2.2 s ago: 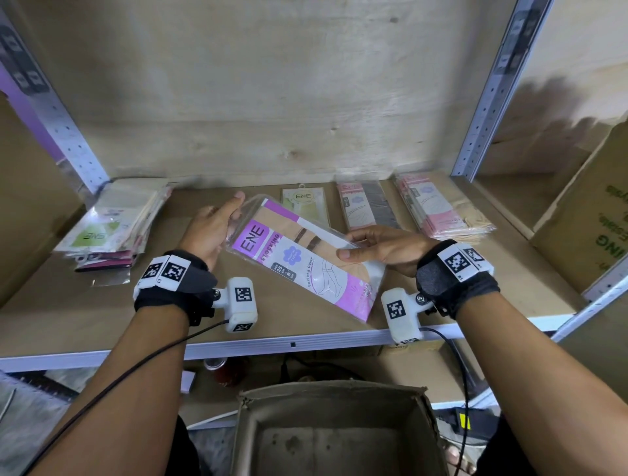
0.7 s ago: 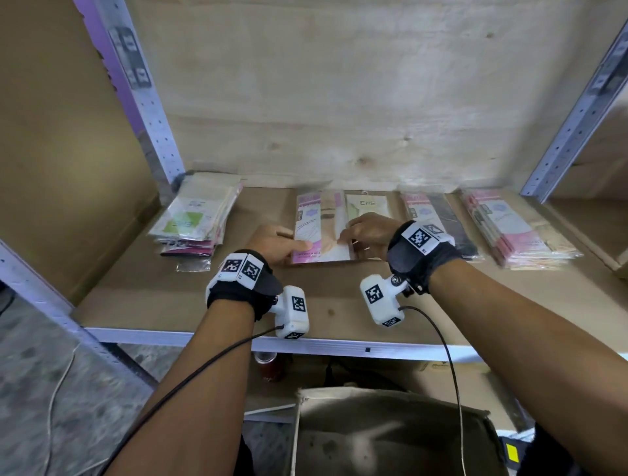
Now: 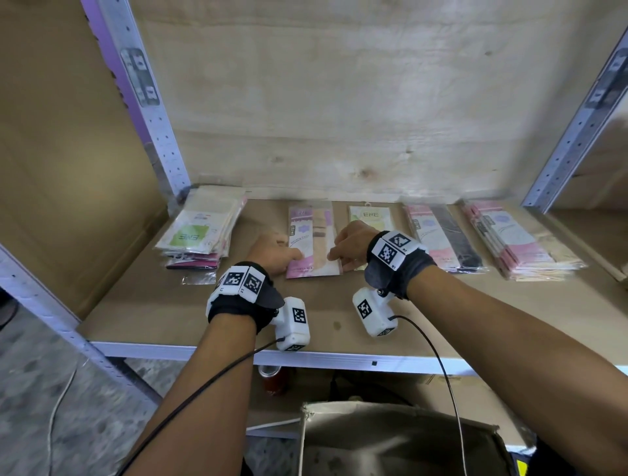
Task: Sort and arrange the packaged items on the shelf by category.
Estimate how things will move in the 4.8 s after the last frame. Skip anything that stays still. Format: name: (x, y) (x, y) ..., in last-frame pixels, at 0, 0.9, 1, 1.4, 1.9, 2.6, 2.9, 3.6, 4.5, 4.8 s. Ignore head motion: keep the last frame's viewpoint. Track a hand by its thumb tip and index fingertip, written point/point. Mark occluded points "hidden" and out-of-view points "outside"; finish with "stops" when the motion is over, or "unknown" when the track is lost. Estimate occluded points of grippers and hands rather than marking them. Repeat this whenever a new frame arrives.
green packet with pink sock: (203, 221) (203, 221) (203, 221) (203, 221) (203, 221) (232, 222) (279, 206) (380, 222) (388, 221) (379, 226)
left hand: (301, 257)/(300, 252) (304, 250)/(304, 238) (304, 249)/(305, 239) (279, 226)/(274, 212) (172, 212)/(174, 220) (187, 251)/(197, 225) (259, 215)/(256, 204) (375, 213)/(365, 220) (374, 248)/(362, 232) (371, 250)/(355, 241)
right hand: (328, 257)/(335, 254) (326, 256)/(334, 243) (326, 256)/(332, 242) (320, 243)/(324, 235) (218, 231)/(231, 239) (252, 223)/(259, 213) (302, 185)/(293, 197) (397, 246)/(396, 248) (404, 248)/(403, 234) (399, 249)/(409, 226)

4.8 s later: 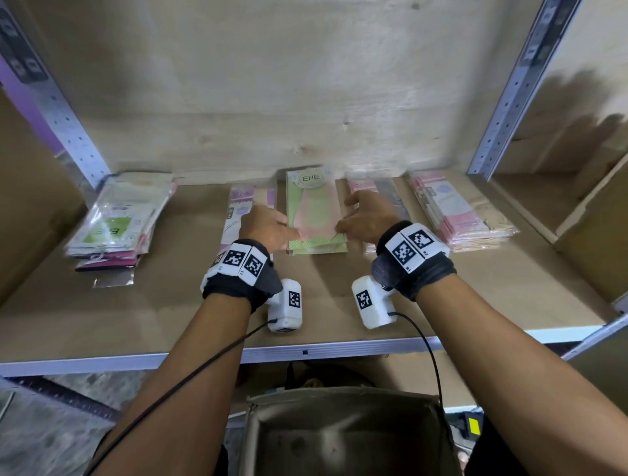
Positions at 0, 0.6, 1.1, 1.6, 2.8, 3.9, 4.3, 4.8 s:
green packet with beige sock: (122, 214) (122, 214) (122, 214) (122, 214) (170, 206) (314, 231) (331, 259) (316, 250)
left hand: (306, 233)/(291, 225) (309, 241)/(291, 236) (306, 244)/(297, 240) (187, 196)/(186, 194) (98, 248)/(101, 203) (293, 204)/(291, 203) (291, 205)/(290, 210) (267, 196)/(276, 208)
right hand: (334, 229)/(347, 203) (330, 235)/(339, 211) (331, 233)/(339, 212) (280, 226)/(275, 220) (167, 208)/(169, 207) (327, 235)/(327, 236) (347, 250)/(346, 249) (356, 259)/(349, 245)

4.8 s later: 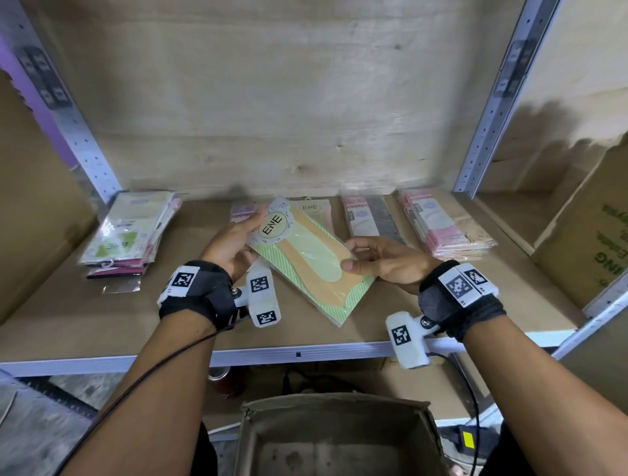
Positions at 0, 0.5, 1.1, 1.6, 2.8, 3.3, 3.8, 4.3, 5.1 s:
green packet with beige sock: (310, 260) (320, 226) (311, 215) (312, 226) (312, 230) (298, 241) stops
green packet with grey sock: (128, 229) (128, 229) (128, 229) (128, 229) (128, 229) (128, 229) (128, 229) (137, 229) (259, 206)
left hand: (266, 209)/(274, 221) (313, 252)/(314, 251) (291, 240)/(287, 235) (287, 246)/(288, 240) (288, 254)/(286, 247) (206, 233)/(213, 228) (98, 243)/(88, 245) (101, 260)/(106, 249) (249, 195)/(245, 206)
right hand: (345, 267)/(340, 255) (335, 244)/(343, 243) (330, 242)/(339, 227) (337, 242)/(341, 226) (330, 248)/(334, 236) (309, 239)/(306, 233) (172, 249)/(163, 236) (158, 249)/(165, 234) (309, 194)/(297, 204)

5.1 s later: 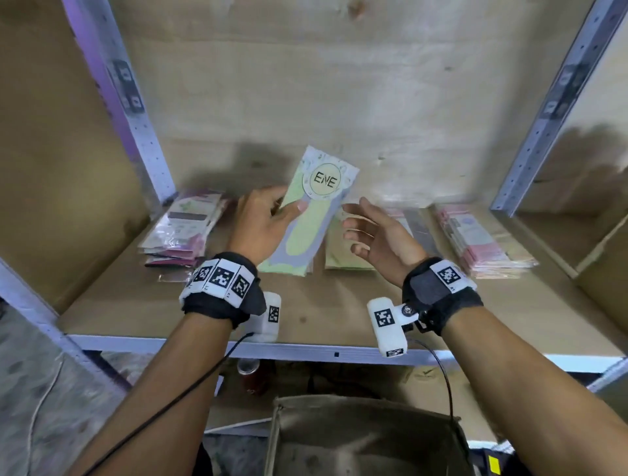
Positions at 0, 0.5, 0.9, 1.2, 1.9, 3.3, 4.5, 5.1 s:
green packet with grey sock: (309, 211) (349, 223) (360, 234) (353, 247) (341, 254) (348, 224) (354, 234) (353, 236)
left hand: (306, 200)/(300, 210) (345, 210)/(342, 210) (338, 217)/(331, 214) (311, 204)/(307, 220) (289, 209)/(291, 226) (342, 246)/(341, 240) (334, 256)/(328, 245) (334, 259)/(327, 248)
right hand: (360, 203)/(347, 211) (381, 243)/(392, 234) (400, 240)/(397, 243) (395, 250)/(390, 250) (385, 255)/(379, 253) (367, 244)/(379, 238) (374, 258)/(383, 248) (372, 257)/(379, 250)

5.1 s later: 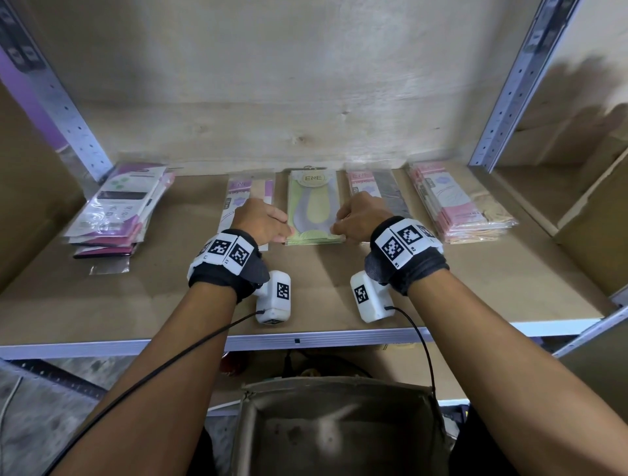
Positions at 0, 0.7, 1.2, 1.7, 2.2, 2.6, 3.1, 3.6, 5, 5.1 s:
pink ENE stocking packet: (119, 201) (119, 201) (119, 201) (119, 201) (116, 207) (136, 221) (134, 209) (127, 194) (293, 228) (290, 229)
left hand: (294, 233)/(287, 221) (267, 212)/(262, 206) (108, 206)/(111, 201) (93, 226)/(89, 228) (84, 236)/(92, 240) (115, 239)/(116, 254) (118, 184)/(124, 207) (137, 187)/(140, 190) (239, 173)/(237, 183) (235, 175)/(234, 180)
right hand: (334, 229)/(343, 220) (333, 219)/(341, 203) (243, 221)/(245, 212) (153, 227)/(155, 216) (150, 230)/(154, 224) (157, 243)/(176, 232) (169, 222)/(169, 213) (183, 244)/(179, 214) (327, 230)/(316, 222) (323, 231)/(312, 222)

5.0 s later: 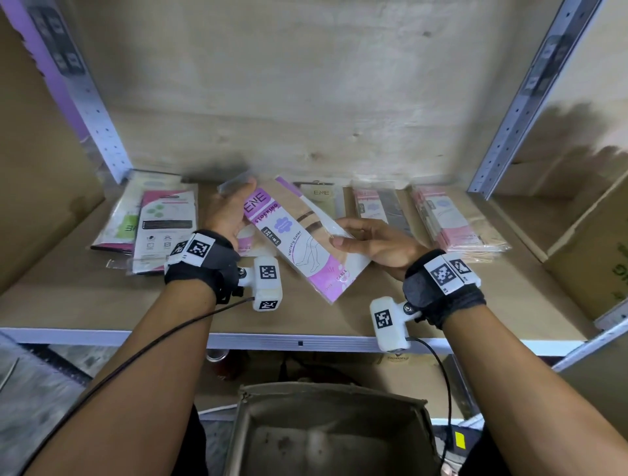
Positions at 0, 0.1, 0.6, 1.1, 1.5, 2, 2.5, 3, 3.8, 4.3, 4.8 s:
pink ENE stocking packet: (302, 237) (300, 237) (292, 244) (295, 249) (292, 253) (290, 252) (289, 251) (295, 232) (296, 209) (266, 194) (245, 191)
left hand: (257, 183)/(254, 191) (253, 184)/(252, 188) (228, 174)/(238, 188) (230, 189)/(236, 200) (228, 179)/(220, 205) (225, 178)/(219, 208) (224, 178)/(222, 206) (234, 172)/(252, 191) (279, 223)/(284, 212) (237, 212)/(236, 200) (212, 212)/(207, 196)
right hand: (336, 240)/(325, 233) (332, 241)/(321, 232) (326, 248)/(313, 238) (331, 251)/(318, 241) (330, 257)/(316, 246) (328, 258)/(321, 248) (327, 258)/(321, 250) (324, 239)/(318, 233) (318, 242)/(323, 231) (282, 227)/(291, 219) (259, 217)/(268, 206)

